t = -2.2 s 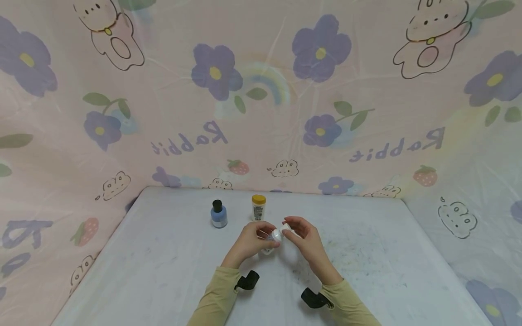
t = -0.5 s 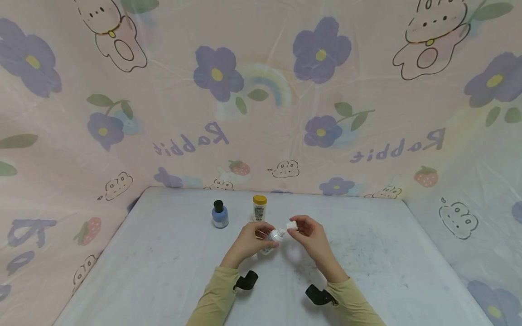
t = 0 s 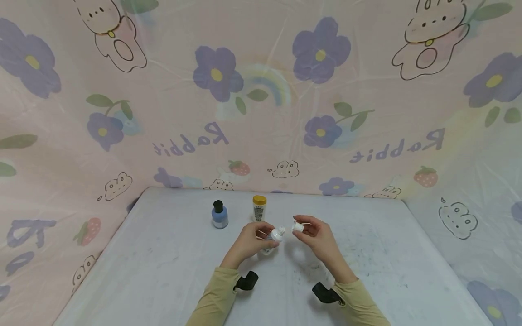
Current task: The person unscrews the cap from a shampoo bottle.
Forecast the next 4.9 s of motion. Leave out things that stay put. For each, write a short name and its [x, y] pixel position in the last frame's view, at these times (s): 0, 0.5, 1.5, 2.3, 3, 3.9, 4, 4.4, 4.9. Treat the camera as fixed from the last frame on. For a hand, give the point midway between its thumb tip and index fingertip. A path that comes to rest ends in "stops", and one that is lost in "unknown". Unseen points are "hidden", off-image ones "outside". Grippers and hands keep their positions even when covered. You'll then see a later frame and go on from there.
small white bottle: [273, 239] [281, 237] [293, 213] [292, 207] stops
small white cap: [298, 227] [305, 227] [305, 218] stops
left hand: [280, 239] [289, 237] [298, 217] [299, 210] [292, 220] [281, 235] [277, 235] [263, 230] [253, 218]
right hand: [296, 227] [304, 226] [306, 220] [306, 218] [313, 221] [305, 242] [302, 242] [289, 235] [277, 219]

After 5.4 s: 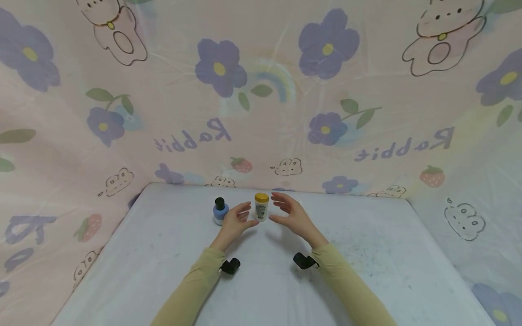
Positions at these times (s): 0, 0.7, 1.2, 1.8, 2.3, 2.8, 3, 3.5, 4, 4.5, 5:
cream shampoo bottle with label: [262, 210] [261, 210] [260, 211] [265, 218] [272, 224] [276, 231] [277, 232] [278, 235] [277, 237] [277, 241] [276, 242]
yellow bottle cap: [262, 197] [262, 197] [262, 199] [268, 205] [278, 212] [285, 219] [287, 222] [289, 223] [288, 225] [289, 229] [289, 229]
left hand: [256, 212] [261, 210] [265, 209] [270, 217] [277, 224] [283, 230] [283, 232] [285, 235] [284, 237] [285, 241] [286, 242]
right hand: [273, 206] [266, 203] [264, 203] [269, 207] [278, 214] [286, 222] [289, 224] [288, 226] [288, 228] [290, 233] [290, 232]

